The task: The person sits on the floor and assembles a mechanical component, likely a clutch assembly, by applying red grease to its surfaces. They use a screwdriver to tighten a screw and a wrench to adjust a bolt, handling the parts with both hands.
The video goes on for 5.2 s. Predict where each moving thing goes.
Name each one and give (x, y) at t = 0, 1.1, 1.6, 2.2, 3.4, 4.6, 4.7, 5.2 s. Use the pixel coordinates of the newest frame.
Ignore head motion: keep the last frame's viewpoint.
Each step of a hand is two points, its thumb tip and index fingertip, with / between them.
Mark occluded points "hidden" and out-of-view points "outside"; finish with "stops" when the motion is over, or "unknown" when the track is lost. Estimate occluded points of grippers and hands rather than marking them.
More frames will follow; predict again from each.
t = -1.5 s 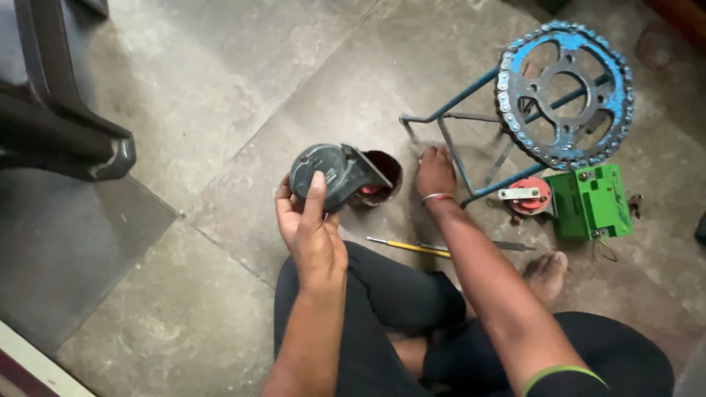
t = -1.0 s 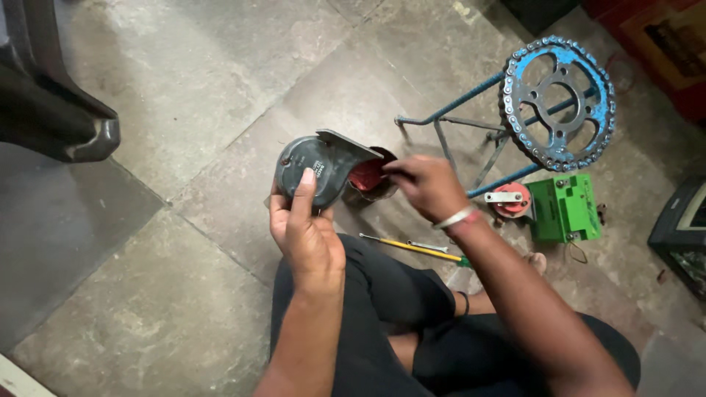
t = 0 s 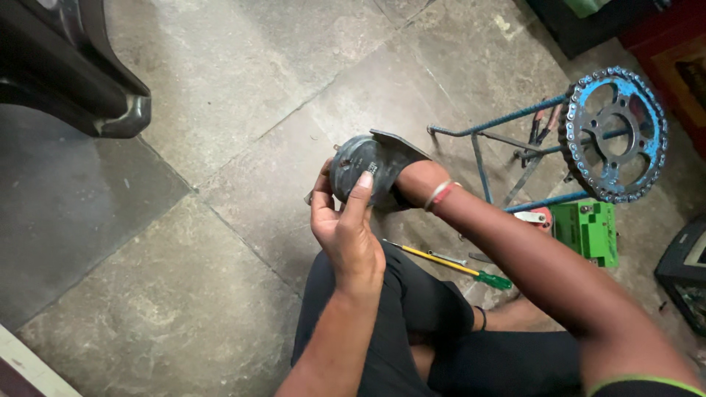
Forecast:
red and black horn with metal bracket: (366, 169) (364, 184) (366, 167) (367, 177) (489, 258) (487, 252) (486, 249) (488, 245)
left hand: (364, 179)/(335, 158) (371, 197)/(327, 172) (371, 183)/(333, 160) (373, 190)/(334, 163) (491, 269)/(487, 231) (471, 260)/(453, 222) (471, 259)/(451, 221) (480, 269)/(459, 224)
right hand: (386, 187)/(381, 177) (396, 194)/(400, 195) (364, 180)/(358, 174) (443, 214)/(442, 206) (510, 276)/(519, 267) (528, 261)/(557, 258) (527, 258)/(548, 259) (523, 245)/(538, 247)

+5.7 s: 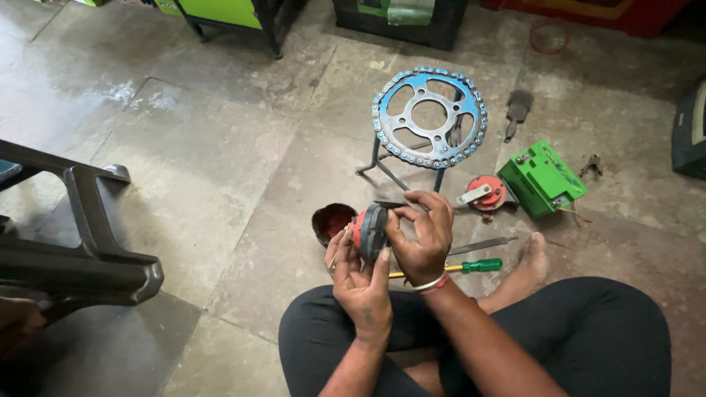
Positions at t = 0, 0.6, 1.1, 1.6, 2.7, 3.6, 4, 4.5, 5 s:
red and black horn with metal bracket: (372, 230) (369, 243) (358, 247) (347, 242) (362, 241) (358, 235) (356, 236) (371, 217) (352, 242)
left hand: (387, 254)/(350, 229) (389, 268)/(352, 248) (376, 273)/(335, 255) (355, 267)/(324, 240) (377, 267)/(340, 241) (368, 259)/(333, 235) (365, 261)/(329, 234) (360, 242)/(350, 215) (335, 247)/(324, 219)
right hand: (390, 214)/(401, 211) (393, 217)/(403, 217) (388, 236)/(390, 225) (371, 239)/(370, 221) (384, 225)/(392, 216) (382, 229)/(380, 211) (380, 231)/(376, 213) (369, 230)/(371, 205) (346, 260)/(351, 216)

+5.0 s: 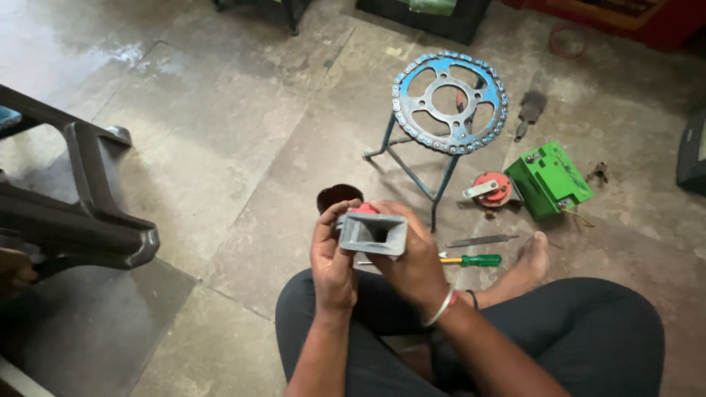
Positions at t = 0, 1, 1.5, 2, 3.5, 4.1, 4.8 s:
red and black horn with metal bracket: (370, 229) (287, 259) (238, 289) (236, 302) (215, 313) (241, 305) (241, 306)
tin can with red grease: (339, 200) (339, 200) (339, 200) (339, 200) (309, 224) (306, 236) (306, 236)
blue stool with sprocket top: (449, 101) (449, 101) (449, 101) (449, 101) (449, 101) (488, 154) (411, 178)
left hand: (352, 233)/(342, 204) (256, 256)/(268, 245) (215, 277)/(217, 275) (212, 293)/(211, 293) (199, 299)/(193, 304) (222, 295)/(215, 300) (233, 294)/(224, 299)
right hand: (363, 246)/(373, 203) (362, 265)/(365, 232) (458, 271)/(473, 264) (428, 248)/(439, 248) (313, 253)/(323, 204) (428, 220)/(441, 229) (497, 197)/(495, 172)

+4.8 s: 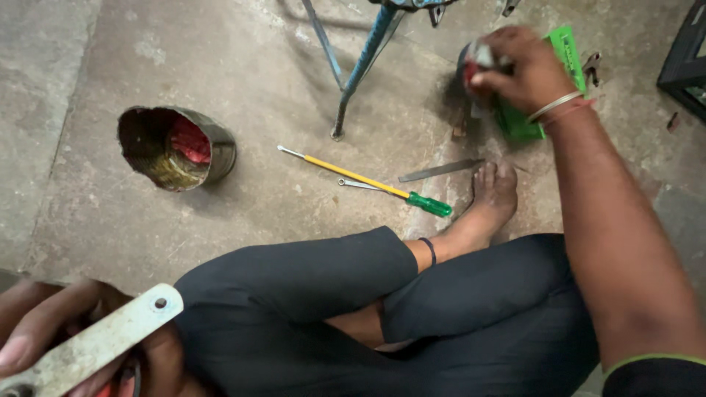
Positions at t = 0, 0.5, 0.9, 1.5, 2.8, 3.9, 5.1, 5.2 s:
red and black horn with metal bracket: (72, 366) (99, 339) (94, 390) (94, 389) outside hidden hidden hidden
red and black horn with metal bracket: (478, 69) (452, 85) (415, 73) stops
left hand: (42, 352)/(21, 372) (5, 389)/outside outside (47, 333)/(51, 353) outside (427, 293)/(416, 255) outside outside
right hand: (477, 84)/(482, 43) (451, 56)/(471, 47) (464, 90)/(470, 95) unknown

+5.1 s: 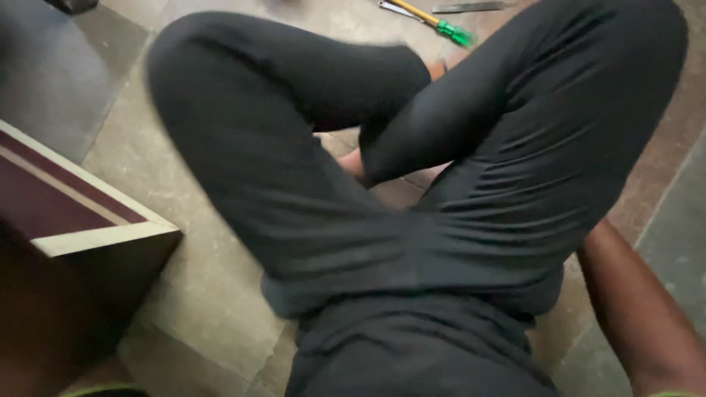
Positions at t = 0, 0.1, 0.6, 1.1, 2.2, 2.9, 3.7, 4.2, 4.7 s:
red and black horn with metal bracket: outside outside outside outside (420, 39) stops
right hand: (528, 197)/(535, 192) (528, 188)/(535, 184) (516, 13)/outside outside outside (491, 5)/outside outside outside (416, 22)/outside

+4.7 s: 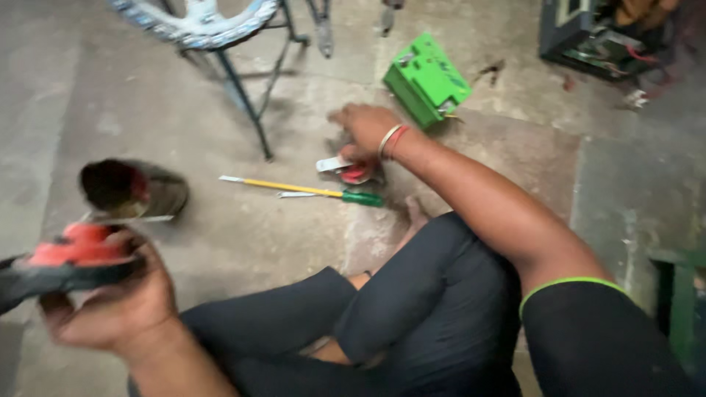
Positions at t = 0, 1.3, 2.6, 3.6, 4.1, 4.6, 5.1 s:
red and black horn with metal bracket: (79, 259) (96, 333) (79, 342) outside outside outside outside
red and black horn with metal bracket: (355, 169) (364, 111) hidden (347, 112) stops
yellow screwdriver with green handle: (303, 190) (303, 190) (303, 190) (310, 162) (295, 166) (316, 170) (316, 170)
blue stool with sprocket top: (199, 13) (199, 13) (199, 13) (199, 13) (199, 13) (201, 10) (224, 49)
small silver wrench: (298, 195) (298, 195) (298, 195) (298, 195) (292, 210) (277, 217) (277, 217)
left hand: (41, 291)/(50, 255) (23, 333)/(86, 275) (44, 308)/(70, 267) outside outside outside outside
right hand: (347, 157)/(332, 118) (357, 125)/(365, 94) (321, 126)/(316, 119) (304, 162)/(304, 152) (297, 194)/(300, 179) (257, 127)/(256, 123) (289, 1)/(289, 13)

